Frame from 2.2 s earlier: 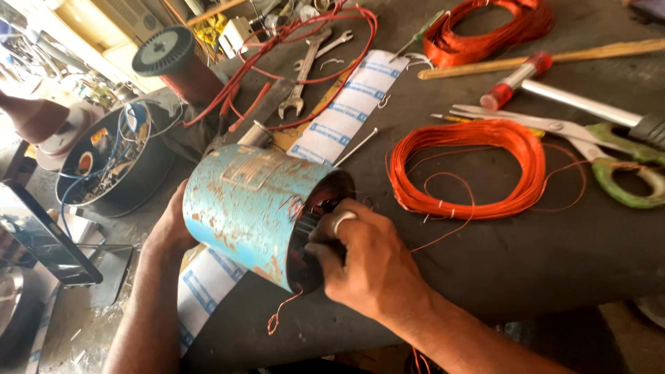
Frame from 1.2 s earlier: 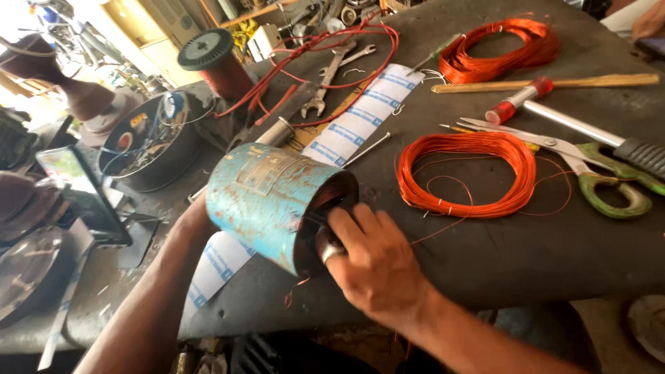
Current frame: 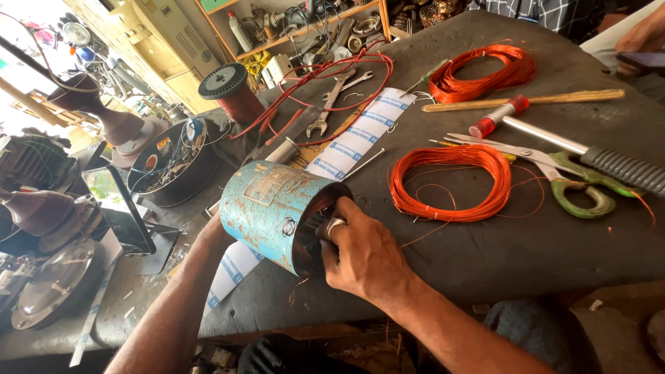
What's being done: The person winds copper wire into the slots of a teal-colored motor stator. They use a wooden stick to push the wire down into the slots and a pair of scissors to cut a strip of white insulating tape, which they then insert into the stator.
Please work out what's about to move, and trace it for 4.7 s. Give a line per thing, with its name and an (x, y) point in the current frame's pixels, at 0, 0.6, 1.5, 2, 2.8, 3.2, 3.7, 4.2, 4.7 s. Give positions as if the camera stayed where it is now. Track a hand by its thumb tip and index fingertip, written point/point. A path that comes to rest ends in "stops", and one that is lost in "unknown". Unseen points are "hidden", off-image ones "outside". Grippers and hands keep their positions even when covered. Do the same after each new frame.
teal motor stator with copper windings: (283, 216) (288, 217) (288, 210) (291, 205) (284, 211) (290, 212) (289, 209) (291, 206) (291, 203)
left hand: (270, 218)/(273, 200) (268, 203)/(274, 188) (275, 212)/(276, 187) (272, 204)/(271, 184) (270, 179)/(285, 176) (264, 181)/(277, 170) (272, 215)/(283, 197) (274, 180)/(286, 180) (275, 207)/(279, 188)
right hand: (330, 249)/(327, 240) (323, 237)/(330, 227) (341, 245)/(333, 238) (344, 242)/(323, 226) (335, 241)/(334, 233) (334, 240)/(326, 231) (327, 237)/(340, 226) (325, 248)/(330, 239) (327, 240)/(326, 226)

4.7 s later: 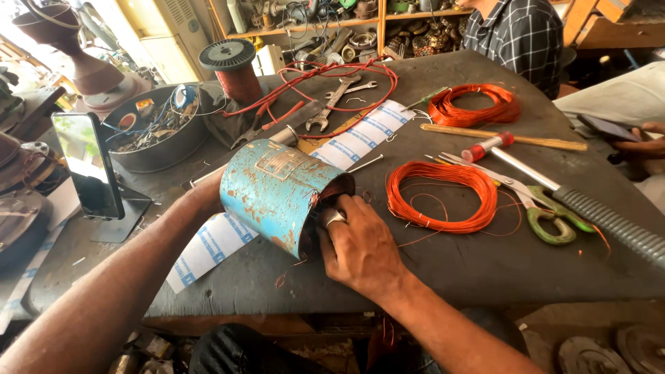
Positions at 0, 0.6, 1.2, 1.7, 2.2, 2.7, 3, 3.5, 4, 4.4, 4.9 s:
left hand: (260, 199)/(268, 180) (267, 193)/(274, 185) (267, 187)/(274, 180) (264, 193)/(270, 185) (261, 190)/(272, 185) (265, 185)/(277, 174) (262, 171)/(273, 163) (267, 186)/(280, 170) (271, 189)/(285, 173) (273, 176)/(281, 172) (268, 183)/(279, 173)
right hand: (324, 236)/(325, 222) (327, 242)/(333, 233) (323, 232)/(328, 222) (324, 240)/(318, 224) (331, 256)/(322, 239) (332, 254)/(326, 234) (332, 255)/(322, 231) (324, 233)/(319, 219) (326, 236)/(327, 232) (328, 226)/(328, 215) (327, 229)/(327, 217)

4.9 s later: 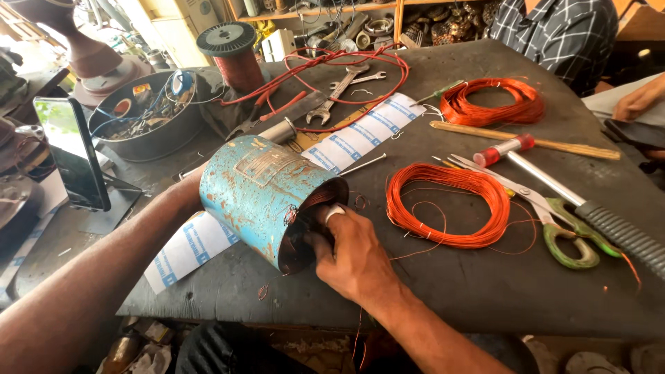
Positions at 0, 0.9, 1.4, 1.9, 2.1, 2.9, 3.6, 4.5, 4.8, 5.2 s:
left hand: (261, 182)/(275, 171) (251, 187)/(264, 182) (259, 205)/(278, 190) (255, 186)/(272, 174) (261, 180)/(280, 172) (264, 177)/(281, 174) (253, 174)/(266, 169) (197, 164)/(216, 175) (202, 178)/(219, 175) (198, 193)/(209, 181)
right hand: (317, 240)/(317, 227) (320, 250)/(323, 236) (317, 256)/(315, 236) (316, 247)/(324, 243) (316, 240)/(313, 226) (319, 251)/(314, 237) (324, 258)/(302, 247) (628, 263)/(632, 244) outside (383, 157)/(363, 139)

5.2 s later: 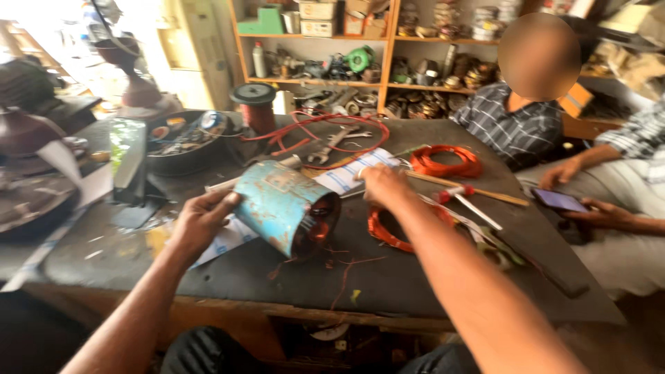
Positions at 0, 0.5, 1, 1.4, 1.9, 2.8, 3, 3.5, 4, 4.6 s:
green-handled scissors: (478, 233) (478, 233) (478, 233) (478, 233) (478, 233) (409, 286) (387, 303) (220, 307) (216, 298) (226, 304)
red-headed mallet with gray grip: (501, 229) (501, 229) (501, 229) (516, 213) (523, 213) (488, 206) stops
long white and blue insulation sheet: (330, 182) (330, 182) (330, 182) (330, 182) (330, 182) (277, 204) (270, 203) (287, 196) stops
left hand: (234, 197)/(239, 192) (225, 228)/(220, 213) (161, 294)/(151, 282) (174, 285)/(159, 271) (188, 289)/(171, 269) (170, 254)/(156, 245) (158, 244)/(151, 238) (177, 241)/(177, 230) (179, 240)/(179, 232) (175, 230)/(176, 225)
right hand: (369, 191)/(355, 177) (413, 181)/(408, 164) (507, 252)/(501, 225) (522, 235)/(518, 217) (553, 228)/(540, 203) (513, 261)/(514, 243) (369, 330)/(368, 326) (207, 327)/(217, 346) (200, 316)/(216, 327) (211, 322)/(221, 326)

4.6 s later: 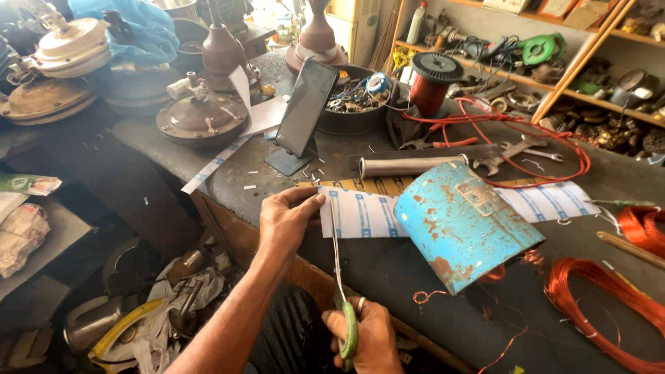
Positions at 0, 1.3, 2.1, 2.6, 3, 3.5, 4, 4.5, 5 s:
green-handled scissors: (341, 291) (339, 255) outside outside outside outside outside stops
long white and blue insulation sheet: (457, 208) (447, 209) (441, 217) stops
small white insulation strip: hidden (319, 213) (241, 345) (233, 369) (281, 358) outside outside outside outside
left hand: (321, 196)/(320, 189) (313, 198)/(315, 190) (235, 348)/(243, 356) outside (264, 367)/(274, 360) outside/(385, 372) outside outside outside
right hand: (327, 307)/(331, 311) (325, 276)/(333, 287) outside outside outside outside outside outside outside

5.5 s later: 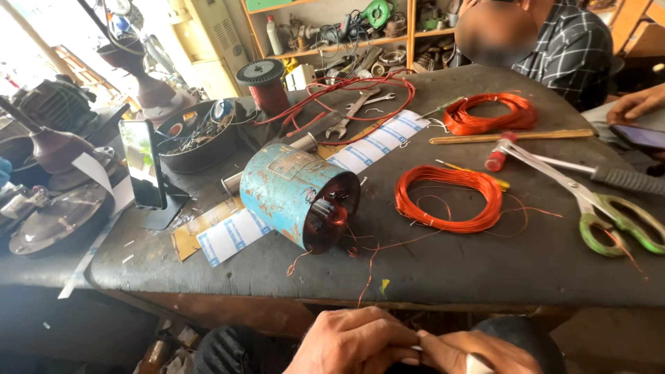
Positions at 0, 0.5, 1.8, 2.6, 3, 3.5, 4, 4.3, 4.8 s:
small white insulation strip: (416, 348) (358, 278) (335, 219) (345, 219) (334, 219) stops
left hand: (408, 355)/(407, 337) (333, 287)/(335, 274) (267, 178)/(275, 167) (267, 183)/(276, 177) (266, 180)/(272, 165) (265, 179)/(272, 168) (270, 182)/(276, 172) (269, 182)/(273, 168) (268, 182)/(274, 174)
right hand: (437, 362)/(427, 342) (387, 286)/(373, 271) (326, 218)/(328, 212) (330, 218)/(330, 213) (326, 217)/(332, 217) (326, 220)/(337, 217) (326, 220)/(329, 214) stops

